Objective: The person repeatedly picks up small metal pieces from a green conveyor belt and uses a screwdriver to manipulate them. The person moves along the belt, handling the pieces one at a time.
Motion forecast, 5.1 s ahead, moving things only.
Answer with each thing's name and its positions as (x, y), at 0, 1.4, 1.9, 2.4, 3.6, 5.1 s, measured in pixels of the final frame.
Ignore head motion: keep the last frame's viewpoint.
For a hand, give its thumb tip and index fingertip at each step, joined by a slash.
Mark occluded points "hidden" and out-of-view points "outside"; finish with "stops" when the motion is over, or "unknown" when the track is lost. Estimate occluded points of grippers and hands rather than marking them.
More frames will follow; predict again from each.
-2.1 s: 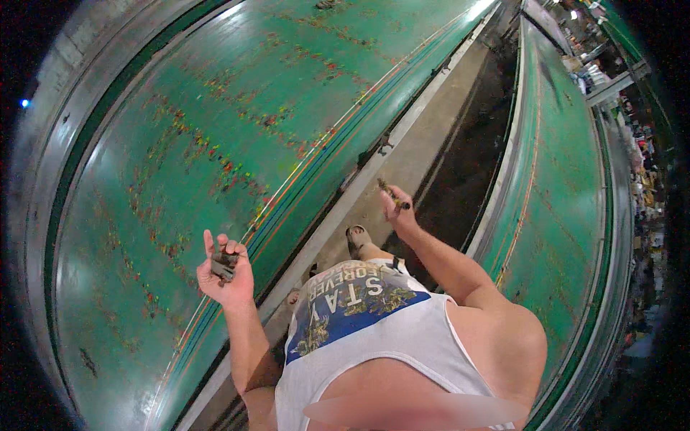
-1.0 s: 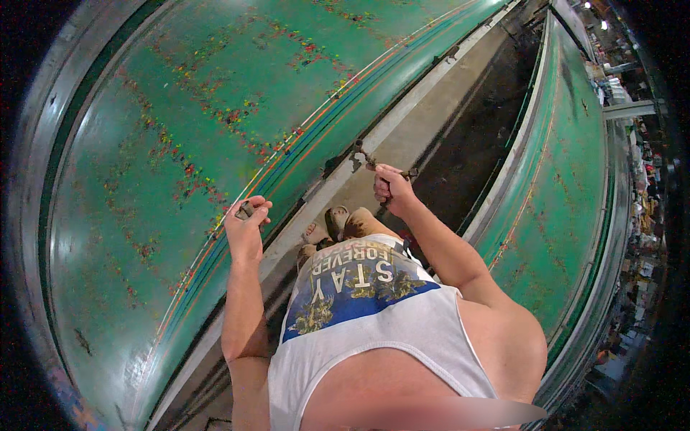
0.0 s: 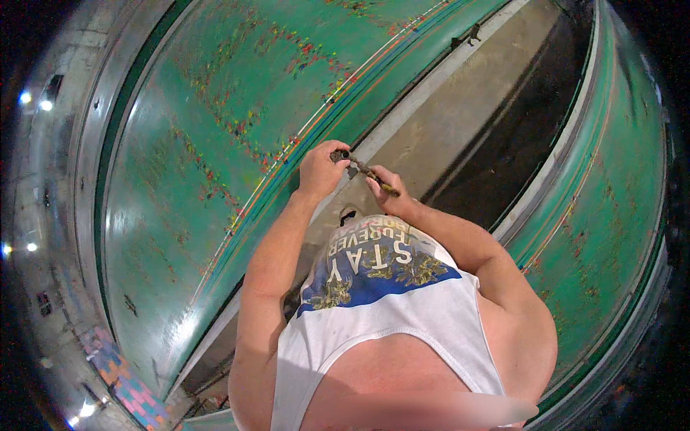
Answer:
T-handle socket wrench with yellowish grip: (373, 176) (382, 167) (379, 166) (417, 174) (410, 148) (180, 61)
bunch of small metal pieces: hidden hidden hidden (280, 150) (257, 169) (171, 100)
small metal clamp block: (340, 156) (340, 156) (348, 145) (286, 156) hidden hidden
left hand: (348, 163)/(345, 147) (362, 153)/(361, 142) (359, 150)/(359, 137) (267, 135)/(273, 119) (239, 155)/(241, 145) (197, 172)/(168, 172)
right hand: (366, 181)/(366, 175) (386, 164)/(373, 164) (387, 174)/(379, 157) (408, 176)/(411, 156) (396, 135)/(382, 116) (168, 66)/(174, 55)

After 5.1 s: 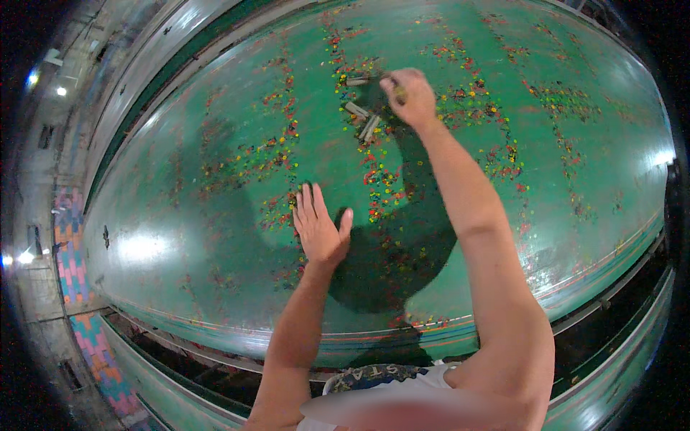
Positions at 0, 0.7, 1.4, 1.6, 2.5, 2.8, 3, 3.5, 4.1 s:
T-handle socket wrench with yellowish grip: (397, 91) (354, 96) (535, 315) (508, 367) (478, 373) (479, 364) (479, 362) (473, 355) (488, 371)
small metal clamp block: (481, 361) (481, 361) (481, 361) (481, 361) (481, 361) (481, 361) (481, 361) (486, 354) (491, 341)
left hand: (349, 212)/(315, 187) (361, 229)/(331, 203) (352, 217)/(340, 192) (338, 221)/(347, 198) (450, 357)/(469, 337) (472, 355)/(495, 334) (473, 351)/(493, 333) (481, 346)/(490, 334) (493, 318)/(490, 314)
right hand: (384, 84)/(392, 76) (335, 102)/(339, 93) (523, 306)/(525, 294) (498, 360)/(506, 351) (470, 371)/(467, 365) (475, 364)/(471, 358) (480, 361)/(472, 358) (472, 357)/(480, 348) (486, 370)/(494, 361)

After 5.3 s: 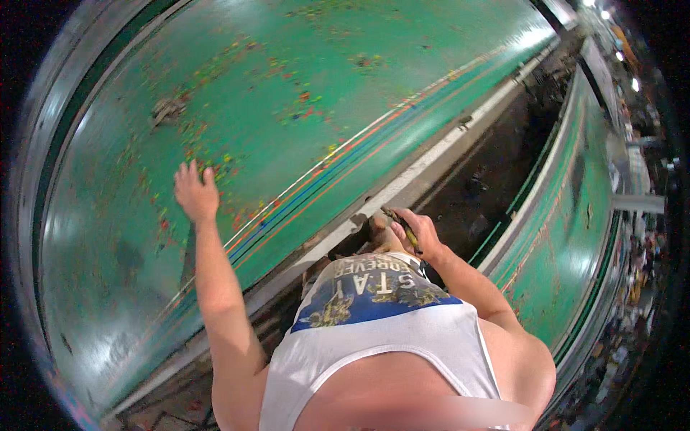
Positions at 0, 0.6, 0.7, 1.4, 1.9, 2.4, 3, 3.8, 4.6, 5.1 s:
T-handle socket wrench with yellowish grip: (404, 227) (477, 156) (477, 153) (466, 143) (458, 146) (499, 151) (507, 152) (507, 138) (513, 99) (511, 98)
small metal clamp block: (465, 122) (465, 122) (465, 122) (465, 122) (465, 122) (461, 116) (430, 92) (375, 95) hidden hidden
left hand: (208, 171)/(191, 162) (379, 122)/(375, 111) (438, 133)/(438, 113) (456, 133)/(455, 117) (457, 126)/(455, 116) (462, 122)/(460, 113) (425, 84)/(418, 85) (366, 79)/(360, 85) (486, 67)/(482, 65) (508, 82)/(510, 75)
right hand: (397, 225)/(396, 213) (471, 154)/(468, 147) (471, 151)/(466, 146) (464, 142)/(459, 143) (462, 149)/(457, 137) (494, 148)/(497, 137) (502, 147)/(505, 139) (504, 135)/(503, 131) (512, 98)/(509, 98) (510, 96)/(506, 97)

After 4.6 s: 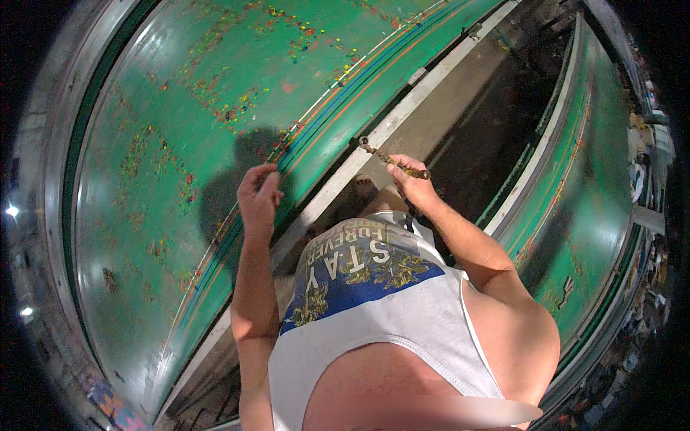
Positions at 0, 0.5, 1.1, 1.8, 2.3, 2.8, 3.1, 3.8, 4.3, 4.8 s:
T-handle socket wrench with yellowish grip: (395, 163) (389, 163) (383, 163) (398, 158) (396, 152) (387, 155) (384, 158) (399, 150) (398, 150) (397, 145)
left hand: (274, 176)/(274, 170) (359, 151)/(366, 131) (363, 148)/(366, 136) (365, 144)/(371, 136) (368, 143)/(368, 128) (368, 140)/(366, 128) (369, 139)/(367, 126) (373, 137)/(369, 124) (371, 137)/(370, 123) (367, 135)/(367, 122)
right hand: (389, 166)/(386, 164) (381, 164)/(377, 166) (377, 164)/(378, 150) (390, 155)/(388, 159) (394, 150)/(383, 151) (380, 155)/(384, 142) (382, 159)/(387, 144) (394, 146)/(383, 146) (393, 144)/(383, 145) (390, 142)/(382, 143)

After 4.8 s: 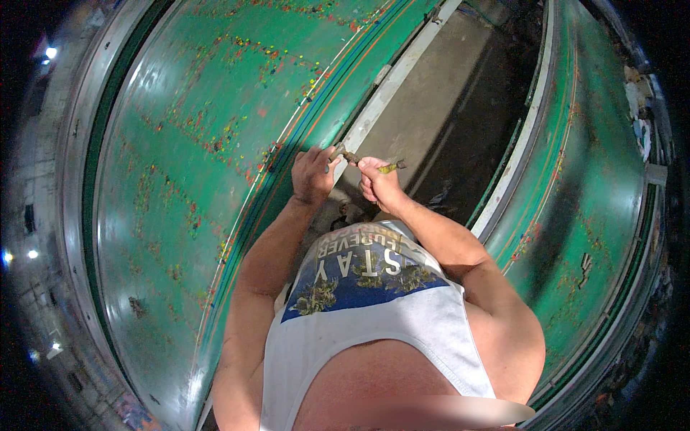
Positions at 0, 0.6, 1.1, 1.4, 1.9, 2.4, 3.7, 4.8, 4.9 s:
T-handle socket wrench with yellowish grip: (369, 165) (350, 163) (338, 179) (338, 182) (356, 183) (374, 186) (506, 277) stops
small metal clamp block: (335, 153) (308, 163) (292, 185) (276, 166) (237, 164) (228, 182) hidden (231, 180) (230, 180)
left hand: (337, 162)/(332, 150) (311, 160)/(304, 149) (304, 167)/(294, 174) (295, 139)/(282, 150) (229, 145)/(232, 134) (228, 166)/(226, 139) (221, 164)/(225, 144) (230, 160)/(229, 139) (229, 161)/(228, 140)
right hand: (361, 164)/(354, 166) (339, 160)/(330, 167) (333, 173)/(317, 189) (330, 161)/(304, 178) (344, 173)/(329, 178) (363, 176)/(351, 180) (513, 275)/(519, 279) stops

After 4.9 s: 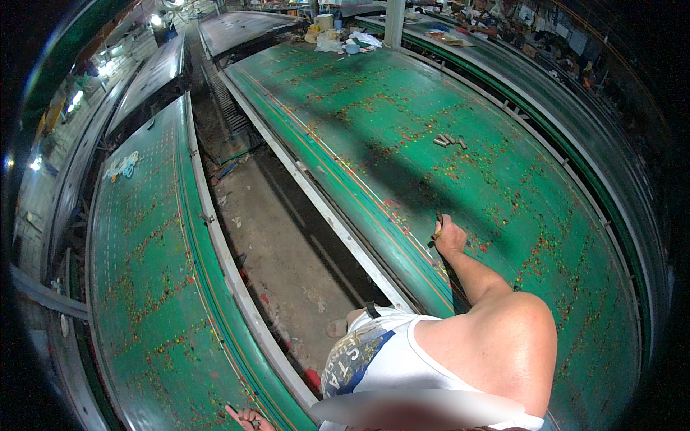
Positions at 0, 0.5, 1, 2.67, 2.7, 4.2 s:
left hand: (238, 414)/(225, 406) (243, 416)/(226, 408) (237, 419)/(227, 406) (237, 411)/(237, 408) (238, 411)/(236, 409) (238, 421)/(247, 423)

